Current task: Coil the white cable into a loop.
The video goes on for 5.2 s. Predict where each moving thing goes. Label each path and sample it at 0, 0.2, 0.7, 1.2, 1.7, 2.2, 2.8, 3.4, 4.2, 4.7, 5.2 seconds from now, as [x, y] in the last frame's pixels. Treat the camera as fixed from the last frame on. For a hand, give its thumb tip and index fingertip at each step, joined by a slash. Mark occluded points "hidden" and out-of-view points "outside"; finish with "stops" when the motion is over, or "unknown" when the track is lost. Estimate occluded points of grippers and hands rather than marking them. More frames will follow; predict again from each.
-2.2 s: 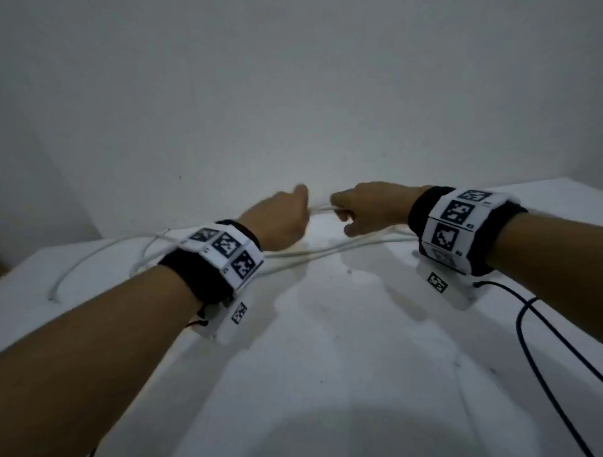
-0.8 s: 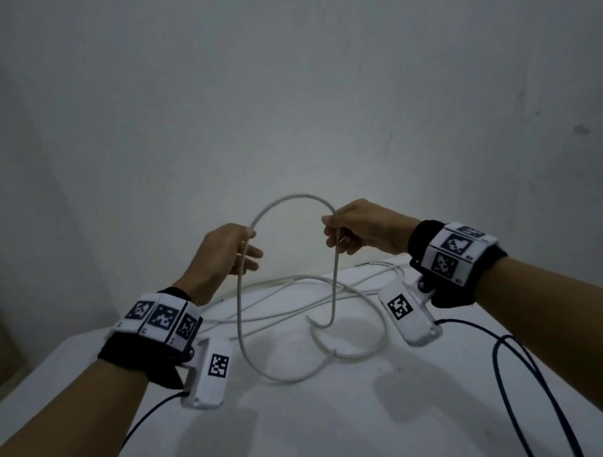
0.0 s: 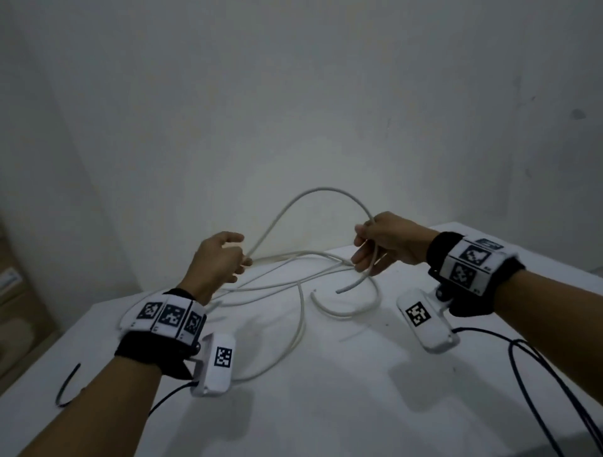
white cable: [259, 245] [264, 244] [271, 224] [270, 280] [285, 316] [291, 311] [290, 302] [283, 284] [289, 301] [297, 306] [295, 299]
left hand: [238, 254]/[247, 243] [280, 261]/[272, 266] [272, 238]/[285, 241] [249, 226]/[269, 229] [271, 226]/[277, 248] [273, 231]/[276, 244] [267, 237]/[285, 244] [246, 225]/[263, 228] [260, 236]/[273, 233] [272, 241]/[276, 254] [280, 234]/[289, 245]
right hand: [356, 227]/[356, 245] [330, 240]/[333, 257] [331, 230]/[327, 225] [301, 222]/[293, 224] [274, 251]/[271, 236] [282, 242]/[294, 235] [284, 230]/[298, 223] [300, 293]/[298, 289] [303, 241]/[291, 239] [289, 241]/[287, 239] [289, 234]/[290, 234]

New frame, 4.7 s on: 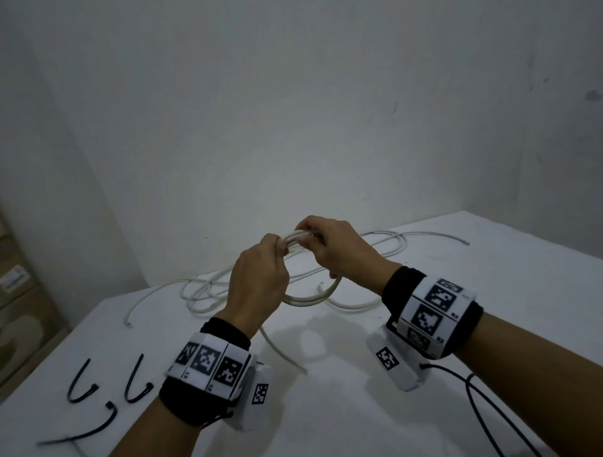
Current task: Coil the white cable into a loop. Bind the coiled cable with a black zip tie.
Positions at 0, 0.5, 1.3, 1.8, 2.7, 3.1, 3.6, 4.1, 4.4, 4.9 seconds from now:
white cable: [306, 300] [304, 292] [277, 259] [278, 264] [280, 270] [287, 294] [302, 270] [248, 300] [165, 325] [62, 378]
left hand: [279, 233]/[283, 247] [287, 227]/[297, 238] [243, 229]/[261, 236] [248, 233]/[266, 241] [245, 238]/[262, 248] [279, 243]/[286, 253] [286, 254]/[290, 265] [242, 266]/[238, 271] [158, 287]/[148, 294] [56, 332]/[37, 346]
right hand: [297, 233]/[295, 232] [296, 226]/[297, 226] [300, 282]/[297, 271] [302, 247]/[299, 259] [306, 256]/[303, 262] [284, 249]/[298, 222] [315, 229]/[306, 239] [270, 259]/[267, 273] [226, 299]/[220, 312] outside/[116, 450]

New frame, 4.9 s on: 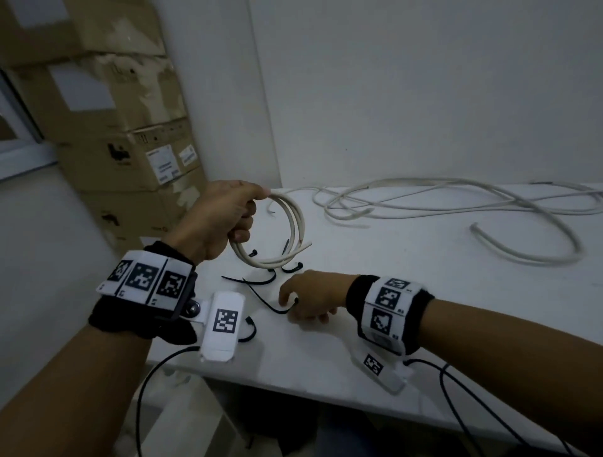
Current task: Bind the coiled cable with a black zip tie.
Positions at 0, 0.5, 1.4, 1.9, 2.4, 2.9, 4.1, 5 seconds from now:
white cable: [269, 231] [328, 222] [515, 229] [505, 230] [521, 220] [518, 222] [544, 245] [563, 258]
black zip tie: [270, 306] [399, 289] [525, 175] [516, 204] [565, 197] [556, 204] [578, 213] outside
left hand: [266, 192]/[258, 198] [318, 182]/[332, 186] [511, 186]/[529, 193] [510, 169]/[518, 177] [539, 173]/[557, 170] [534, 176]/[555, 173] [562, 186]/[563, 211] [594, 187]/[590, 204]
right hand: [289, 314]/[284, 303] [421, 296]/[424, 292] [557, 239]/[556, 230] [544, 248]/[554, 245] [588, 169]/[595, 146] [586, 177]/[577, 151] [598, 177]/[598, 181] outside

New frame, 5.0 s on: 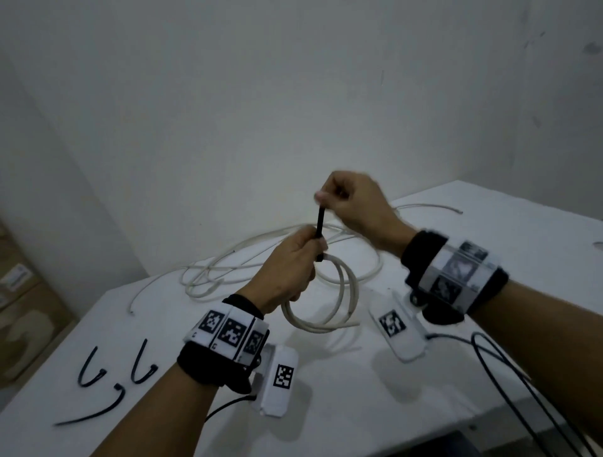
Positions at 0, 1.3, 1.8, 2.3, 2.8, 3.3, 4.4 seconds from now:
white cable: [321, 294] [333, 295] [320, 281] [313, 256] [325, 259] [318, 281] [339, 309]
black zip tie: [320, 224] [324, 213] [282, 216] [293, 201] [322, 224] [349, 290] [353, 271]
left hand: [320, 236]/[324, 248] [325, 235]/[339, 249] [295, 235]/[304, 243] [338, 272]/[326, 269] [315, 256]/[322, 277] [296, 228]/[299, 271] [350, 322]/[335, 328]
right hand: [313, 193]/[322, 203] [318, 209]/[321, 229] [334, 238]/[321, 255] [337, 232]/[322, 242] [330, 234]/[319, 241] [317, 256]/[315, 245] [362, 314]/[360, 310]

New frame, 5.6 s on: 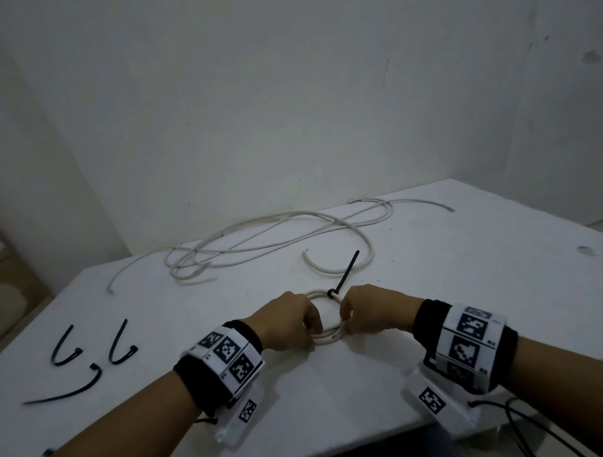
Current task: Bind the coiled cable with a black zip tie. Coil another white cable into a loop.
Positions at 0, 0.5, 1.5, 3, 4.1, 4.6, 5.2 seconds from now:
thick white cable: [290, 214] [290, 214] [291, 204] [187, 117] [234, 237] [231, 262] [248, 268]
left hand: [314, 342]/[319, 327] [313, 341]/[318, 331] [296, 246]/[288, 242] outside [199, 126]/[218, 146] [218, 178]/[232, 191] [213, 210]/[238, 215]
right hand: [340, 327]/[346, 321] [339, 300]/[343, 301] [368, 241]/[369, 236] outside [302, 166]/[293, 179] [231, 186]/[248, 180] [256, 177]/[272, 188]

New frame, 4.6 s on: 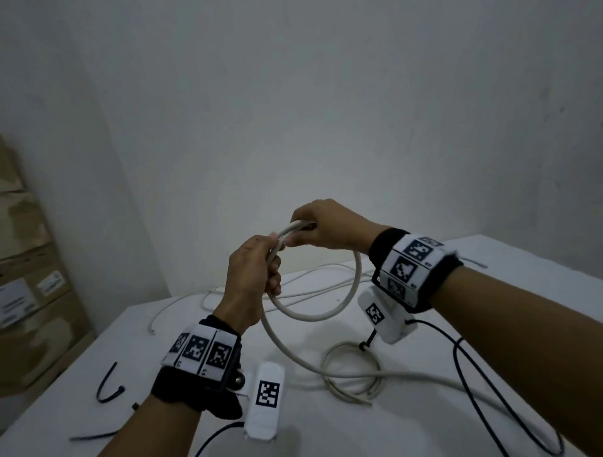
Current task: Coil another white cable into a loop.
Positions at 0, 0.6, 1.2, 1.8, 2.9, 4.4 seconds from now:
thick white cable: [283, 311] [298, 317] [303, 332] [303, 332] [306, 332] [335, 338]
left hand: [273, 235]/[284, 247] [265, 261]/[286, 267] [260, 272]/[281, 282] [261, 270]/[278, 280] [259, 298]/[276, 306] [298, 300]/[313, 311]
right hand: [282, 241]/[296, 236] [304, 234]/[317, 244] [311, 239]/[313, 251] [329, 253]/[332, 260] [359, 298]/[357, 293] [345, 280]/[345, 296]

